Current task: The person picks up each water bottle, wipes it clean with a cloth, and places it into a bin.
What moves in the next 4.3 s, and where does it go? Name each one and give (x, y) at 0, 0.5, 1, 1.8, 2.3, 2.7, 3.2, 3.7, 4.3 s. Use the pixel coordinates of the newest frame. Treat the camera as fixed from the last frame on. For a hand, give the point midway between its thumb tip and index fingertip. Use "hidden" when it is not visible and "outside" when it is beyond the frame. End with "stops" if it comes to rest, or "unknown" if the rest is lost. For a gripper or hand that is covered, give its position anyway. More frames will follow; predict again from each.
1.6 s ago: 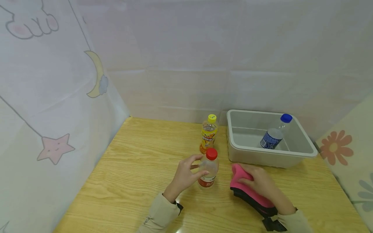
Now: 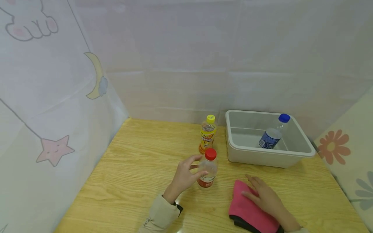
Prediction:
clear bottle with red cap: (207, 170) (207, 170) (208, 170) (208, 170) (209, 170) (216, 162) (227, 147) (239, 128) (250, 114)
left hand: (210, 166) (209, 166) (209, 166) (210, 165) (211, 163) (217, 157) (228, 142) (240, 121) (255, 106)
right hand: (248, 185) (269, 174) (298, 161) (320, 151) (312, 149) stops

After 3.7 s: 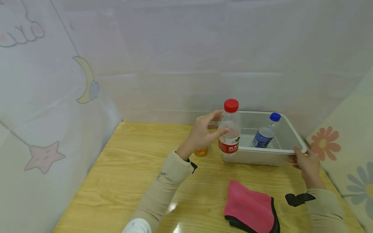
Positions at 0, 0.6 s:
clear bottle with red cap: (230, 129) (241, 115)
left hand: (231, 121) (245, 106)

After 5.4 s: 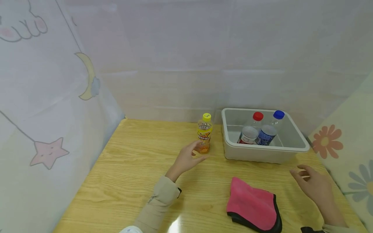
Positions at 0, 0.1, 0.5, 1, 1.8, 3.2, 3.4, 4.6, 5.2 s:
pink cloth with black edge: (252, 205) (252, 205) (252, 205) (252, 205) (249, 203) (245, 194) (245, 192) (234, 173) (229, 172)
yellow-capped bottle with yellow label: (204, 134) (204, 134) (204, 134) (204, 134) (204, 134) (204, 139) (203, 141) (206, 163) (206, 163)
left hand: (209, 150) (207, 150) (200, 152) (197, 150) (200, 135) (208, 131) (208, 134) (210, 155) (211, 151)
right hand: (300, 170) (295, 173) (270, 184) (248, 198) (246, 197) (247, 177) (248, 176) (238, 160) (229, 158)

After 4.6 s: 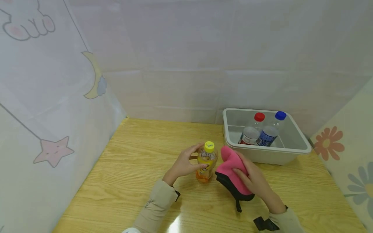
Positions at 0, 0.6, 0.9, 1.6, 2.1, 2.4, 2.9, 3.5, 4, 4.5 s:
pink cloth with black edge: (235, 174) (230, 173) (228, 173) (223, 181) (221, 189) (223, 189) (232, 184) (234, 176) (231, 171) (227, 172)
right hand: (238, 161) (230, 159) (227, 159) (223, 165) (220, 172) (220, 172) (230, 169) (235, 161) (232, 156) (228, 157)

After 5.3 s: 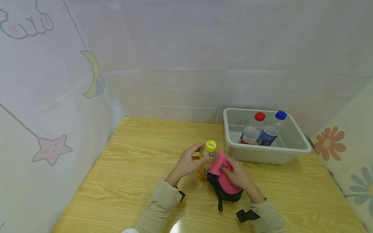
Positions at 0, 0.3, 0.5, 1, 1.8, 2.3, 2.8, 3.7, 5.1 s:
pink cloth with black edge: (224, 177) (223, 181) (222, 185) (221, 187) (224, 183) (222, 170) (220, 167) (217, 176) (224, 170)
right hand: (224, 163) (222, 165) (221, 168) (219, 171) (226, 166) (227, 160) (226, 158) (221, 161) (230, 158)

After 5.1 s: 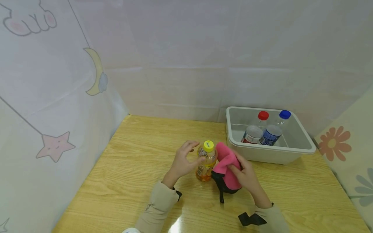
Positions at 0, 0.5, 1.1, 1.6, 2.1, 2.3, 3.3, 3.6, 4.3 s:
pink cloth with black edge: (226, 169) (223, 167) (221, 170) (220, 177) (219, 183) (220, 183) (227, 176) (227, 170) (223, 166)
right hand: (233, 158) (230, 157) (226, 159) (223, 164) (220, 166) (221, 166) (230, 164) (232, 158) (228, 155)

